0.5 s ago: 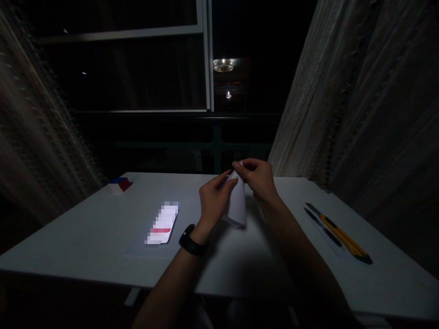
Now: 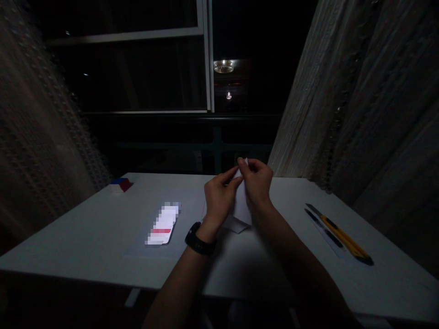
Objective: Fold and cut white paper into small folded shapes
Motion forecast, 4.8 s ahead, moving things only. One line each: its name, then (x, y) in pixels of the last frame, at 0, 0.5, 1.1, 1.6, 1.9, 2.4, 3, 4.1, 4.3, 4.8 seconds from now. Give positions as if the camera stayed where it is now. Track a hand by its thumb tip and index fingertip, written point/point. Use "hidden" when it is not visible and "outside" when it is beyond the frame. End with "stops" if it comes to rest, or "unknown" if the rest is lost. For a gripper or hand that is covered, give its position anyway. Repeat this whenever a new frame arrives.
folded white paper sheet: (240, 203) (237, 200) (235, 203) (246, 190) (252, 189) (255, 179) (248, 183) (250, 184) stops
left hand: (241, 178)/(239, 167) (233, 175)/(232, 167) (233, 178)/(235, 170) (243, 172)/(244, 164) (248, 165)/(250, 159) (250, 161)/(251, 157) (244, 168)/(246, 163) (247, 169)/(249, 164) stops
right hand: (240, 158)/(239, 164) (235, 162)/(235, 162) (236, 163)/(238, 162) (245, 157)/(246, 156) (249, 154)/(250, 156) (251, 154)/(251, 158) (246, 157)/(249, 161) (249, 155)/(252, 159) stops

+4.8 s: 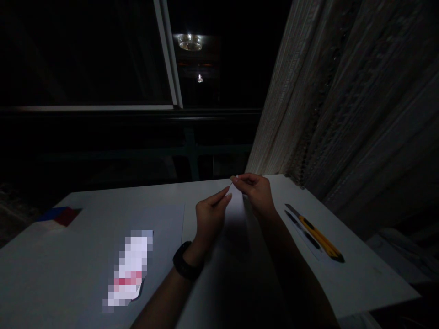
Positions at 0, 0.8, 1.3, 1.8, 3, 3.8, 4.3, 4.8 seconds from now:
right hand: (232, 179)/(235, 181) (230, 179)/(235, 181) (227, 184)/(232, 190) (227, 183)/(231, 190) (233, 179)/(236, 180) (235, 178)/(238, 180) stops

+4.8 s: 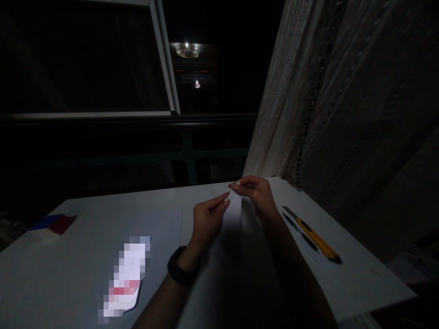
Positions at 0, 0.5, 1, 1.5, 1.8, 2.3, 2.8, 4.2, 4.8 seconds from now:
folded white paper sheet: (232, 223) (234, 223) (231, 222) (232, 222) (232, 222) (230, 221) (228, 215) (221, 211) (221, 213)
left hand: (230, 202)/(229, 193) (231, 203)/(231, 194) (227, 199)/(225, 191) (227, 200)/(226, 191) (229, 201)/(229, 193) (225, 198)/(223, 190) (222, 196)/(221, 188) (214, 191)/(212, 188) (214, 191)/(212, 189)
right hand: (232, 186)/(238, 186) (235, 181)/(240, 187) (230, 186)/(234, 192) (231, 183)/(234, 188) (235, 180)/(236, 186) (230, 185)/(232, 192) (228, 187)/(230, 195) (222, 190)/(224, 197) (222, 191)/(225, 198)

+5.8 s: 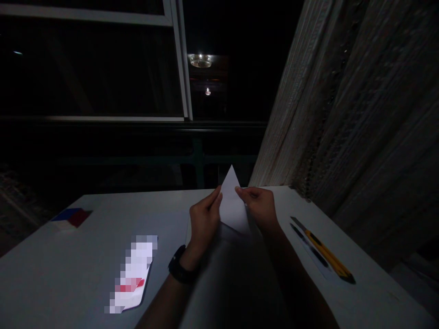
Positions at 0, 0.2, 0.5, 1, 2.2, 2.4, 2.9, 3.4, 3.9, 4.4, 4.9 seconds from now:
folded white paper sheet: (233, 209) (232, 209) (231, 212) (230, 209) (228, 215) (224, 229) (219, 232) (220, 232) (226, 217) (229, 205) (227, 206)
left hand: (222, 197)/(220, 187) (221, 196)/(220, 186) (221, 196)/(218, 187) (218, 195)/(216, 185) (223, 194)/(224, 192) (221, 191)/(224, 195) (216, 189)/(218, 195) (213, 189)/(215, 191) (207, 185)/(213, 188) (219, 192)/(217, 185) (216, 192)/(213, 184)
right hand: (236, 188)/(236, 194) (235, 188)/(234, 193) (234, 189)/(234, 198) (234, 190)/(234, 200) (232, 194)/(233, 204) (225, 205)/(231, 215) (220, 210)/(225, 219) (221, 212)/(229, 223) (232, 201)/(235, 210) (235, 189)/(234, 197) (232, 190)/(231, 198)

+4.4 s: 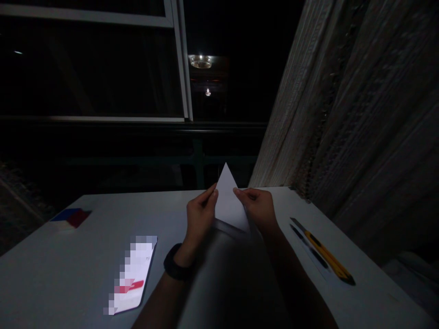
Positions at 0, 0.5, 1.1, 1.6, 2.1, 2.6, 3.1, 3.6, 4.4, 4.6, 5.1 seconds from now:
folded white paper sheet: (229, 206) (227, 206) (224, 206) (223, 205) (222, 204) (220, 203) (219, 203) (218, 203) (217, 206) (216, 220) (212, 224)
left hand: (219, 193)/(217, 185) (216, 193)/(213, 185) (213, 192)/(210, 184) (211, 191)/(208, 184) (210, 190)/(207, 183) (207, 189)/(203, 183) (205, 189)/(201, 182) (203, 188)/(200, 182) (206, 187)/(205, 183) (211, 191)/(215, 193) (210, 190)/(211, 193)
right hand: (235, 190)/(234, 198) (232, 190)/(231, 198) (230, 193)/(231, 202) (230, 193)/(231, 204) (230, 194)/(231, 204) (229, 196)/(231, 206) (229, 196)/(231, 207) (229, 197)/(231, 207) (230, 200)/(234, 210) (228, 207)/(235, 216) (224, 212)/(232, 222)

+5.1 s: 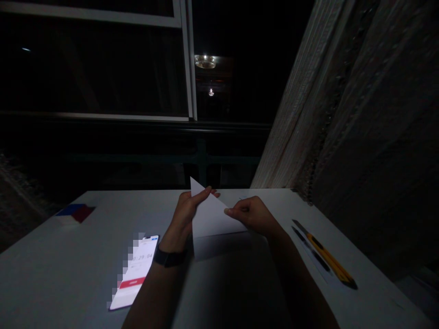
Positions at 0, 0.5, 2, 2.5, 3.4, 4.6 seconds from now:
folded white paper sheet: (214, 222) (215, 228) (225, 261) (237, 275) (238, 268) (225, 272)
right hand: (225, 211)/(233, 221) (229, 219)/(236, 230) (244, 259)/(259, 266) (242, 261)/(253, 268) (278, 270)/(286, 282) (229, 250)/(233, 249)

